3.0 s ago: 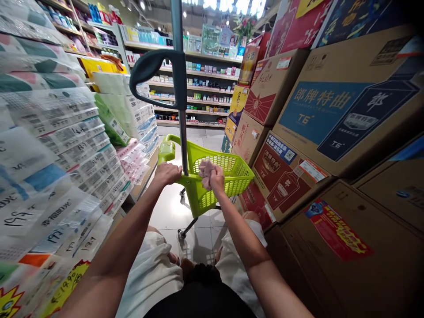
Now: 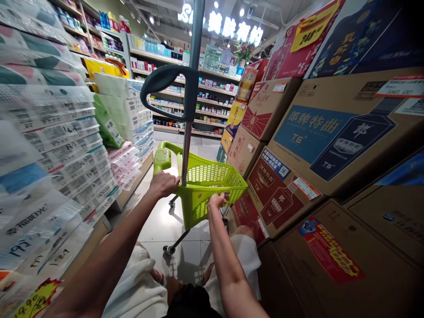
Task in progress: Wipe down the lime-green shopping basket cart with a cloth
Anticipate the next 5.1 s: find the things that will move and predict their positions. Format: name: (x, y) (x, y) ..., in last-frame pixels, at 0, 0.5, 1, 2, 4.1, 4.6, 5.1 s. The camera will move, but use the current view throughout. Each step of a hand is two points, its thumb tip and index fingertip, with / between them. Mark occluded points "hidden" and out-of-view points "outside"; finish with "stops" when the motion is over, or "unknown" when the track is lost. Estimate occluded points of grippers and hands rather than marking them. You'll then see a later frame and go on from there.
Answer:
lime-green shopping basket cart: (204, 184) (204, 182) (204, 180) (202, 182) (188, 183) stops
pale pink cloth: (222, 199) hidden hidden (191, 179) hidden (215, 161) (212, 179)
left hand: (181, 176)/(171, 187) (179, 171)/(172, 182) (182, 170)/(175, 177) (178, 164)/(180, 160) (196, 170)/(195, 175) (181, 166)/(177, 169) (185, 166)/(178, 169)

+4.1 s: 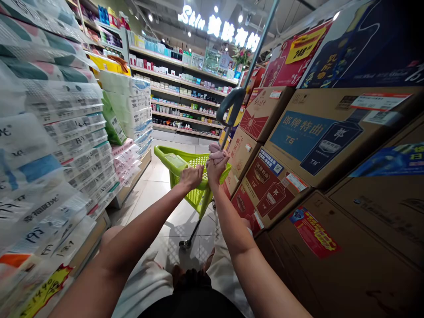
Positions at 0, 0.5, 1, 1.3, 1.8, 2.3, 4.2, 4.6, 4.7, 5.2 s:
pale pink cloth: hidden (219, 158) (215, 173) (213, 184) (213, 182) (220, 180) hidden hidden hidden (217, 171)
left hand: (202, 165)/(199, 170) (187, 161)/(182, 164) (191, 161)/(184, 165) (190, 162)/(184, 167) (193, 163)/(189, 169) (197, 163)/(193, 169) (202, 172)/(198, 158) (201, 169)/(198, 154) (200, 167)/(195, 153) (188, 168)/(181, 176)

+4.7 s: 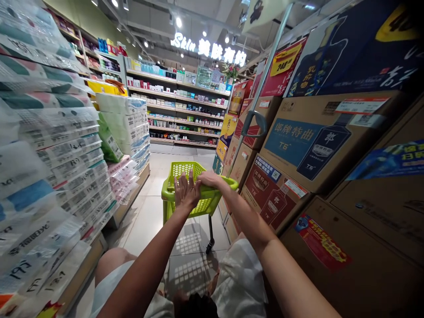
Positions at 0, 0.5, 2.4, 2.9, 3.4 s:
lime-green shopping basket cart: (192, 187) (191, 187) (192, 190) (183, 189) (174, 191)
pale pink cloth: hidden (215, 183) hidden (223, 183) (225, 179)
left hand: (197, 181)/(191, 167) (186, 182)/(179, 191) (216, 193)/(210, 203) (198, 184)/(199, 185) (186, 191)/(185, 190)

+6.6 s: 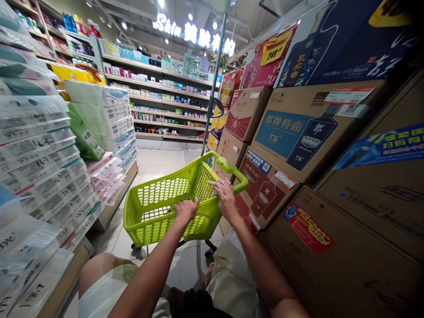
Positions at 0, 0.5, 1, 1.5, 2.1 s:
pale pink cloth: (219, 189) (215, 213) (207, 212) (211, 203) (220, 182)
left hand: (197, 198)/(191, 209) (186, 200)/(178, 209) (186, 196)/(178, 208) (188, 198)/(181, 211) (188, 198)/(182, 210)
right hand: (224, 195)/(215, 186) (217, 209)/(222, 199) (205, 202)/(206, 195) (211, 200)/(217, 189) (215, 184)/(210, 180)

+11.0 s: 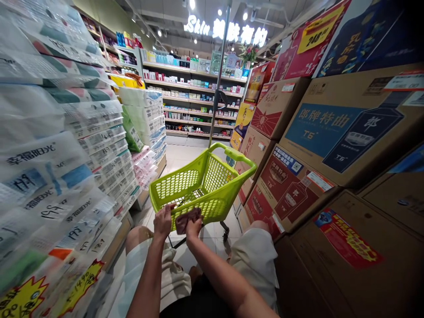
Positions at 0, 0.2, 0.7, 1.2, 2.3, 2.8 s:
pale pink cloth: (186, 220) (183, 214) (181, 222) (195, 219) (217, 210) (215, 211)
left hand: (168, 204)/(177, 206) (168, 204)/(177, 206) (161, 204)/(167, 208) (183, 209)/(187, 210) (196, 211)/(196, 211) (199, 209)/(197, 211)
right hand: (192, 216)/(195, 213) (191, 208)/(194, 205) (187, 215)/(190, 213) (200, 208)/(203, 206) (219, 203)/(217, 199) (219, 204)/(216, 201)

